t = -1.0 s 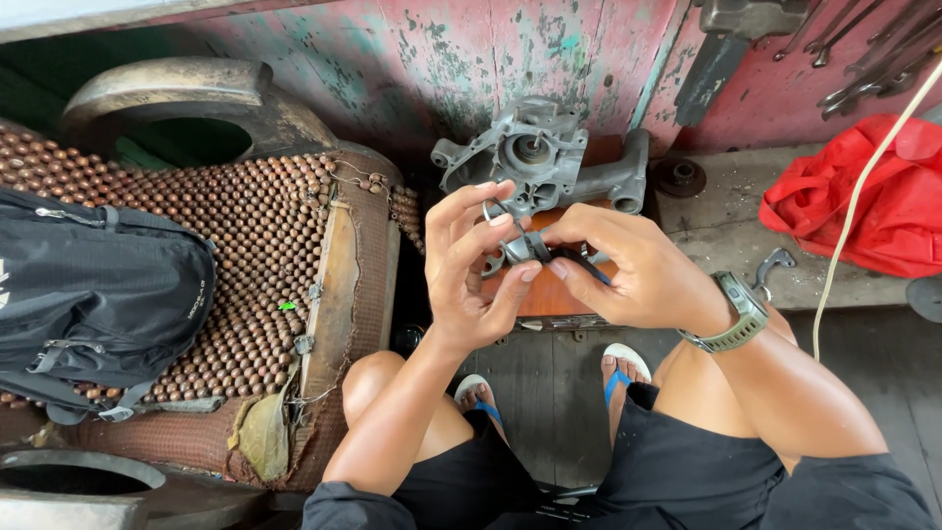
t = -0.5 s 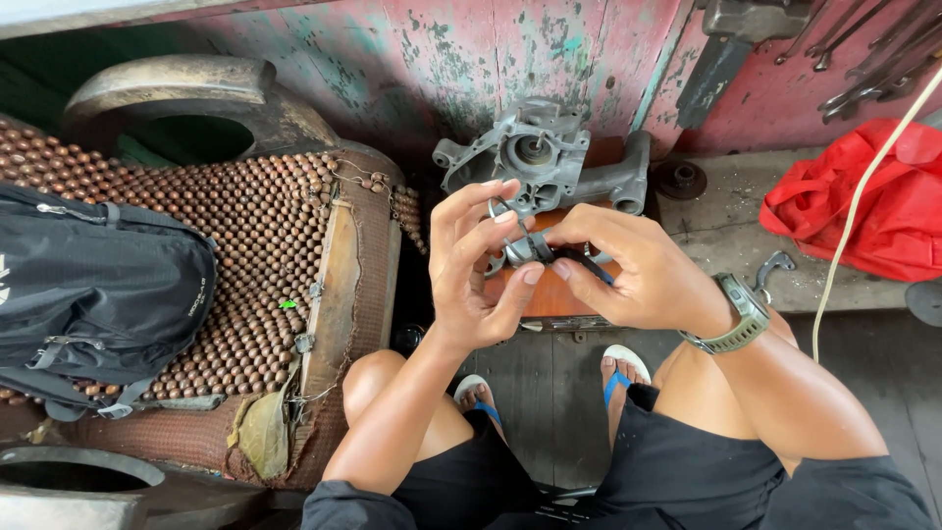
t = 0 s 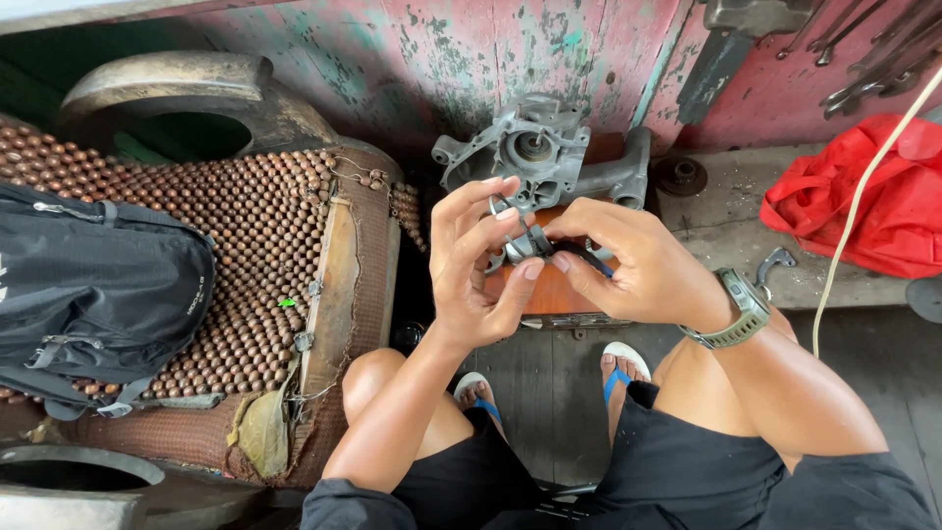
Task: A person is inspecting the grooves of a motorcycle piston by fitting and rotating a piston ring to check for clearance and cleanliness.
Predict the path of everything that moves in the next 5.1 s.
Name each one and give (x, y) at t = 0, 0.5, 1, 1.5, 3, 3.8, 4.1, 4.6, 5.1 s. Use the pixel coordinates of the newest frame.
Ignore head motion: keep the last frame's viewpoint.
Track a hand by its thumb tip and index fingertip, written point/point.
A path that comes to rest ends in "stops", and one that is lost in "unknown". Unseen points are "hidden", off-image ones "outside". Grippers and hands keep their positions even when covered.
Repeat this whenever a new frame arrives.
left hand: (538, 262)/(516, 213) (539, 262)/(498, 198) (536, 258)/(497, 198) (537, 258)/(496, 193) (535, 260)/(497, 195) (529, 259)/(490, 190) stops

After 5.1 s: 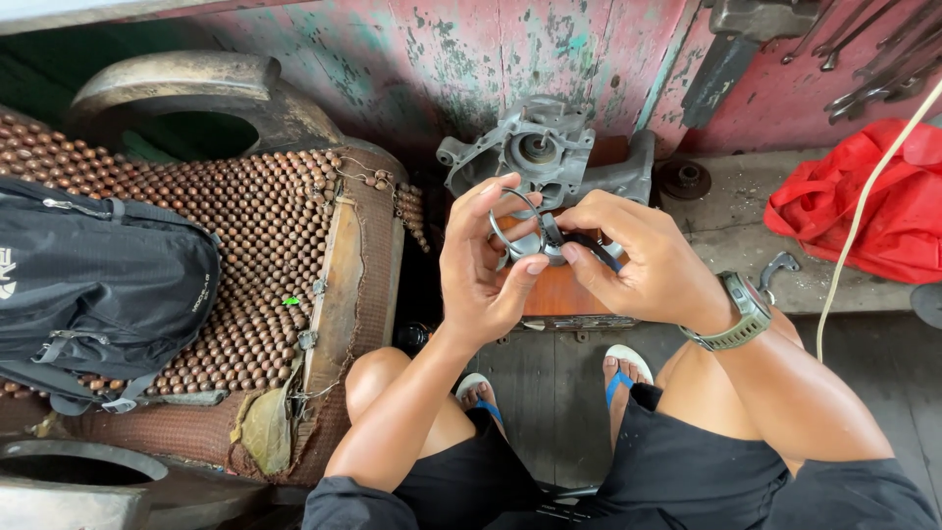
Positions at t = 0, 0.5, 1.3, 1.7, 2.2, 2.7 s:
left hand: (541, 258)/(496, 186) (540, 258)/(494, 185) (536, 263)/(491, 187) (533, 261)/(490, 184) (528, 262)/(484, 181) (522, 269)/(488, 189)

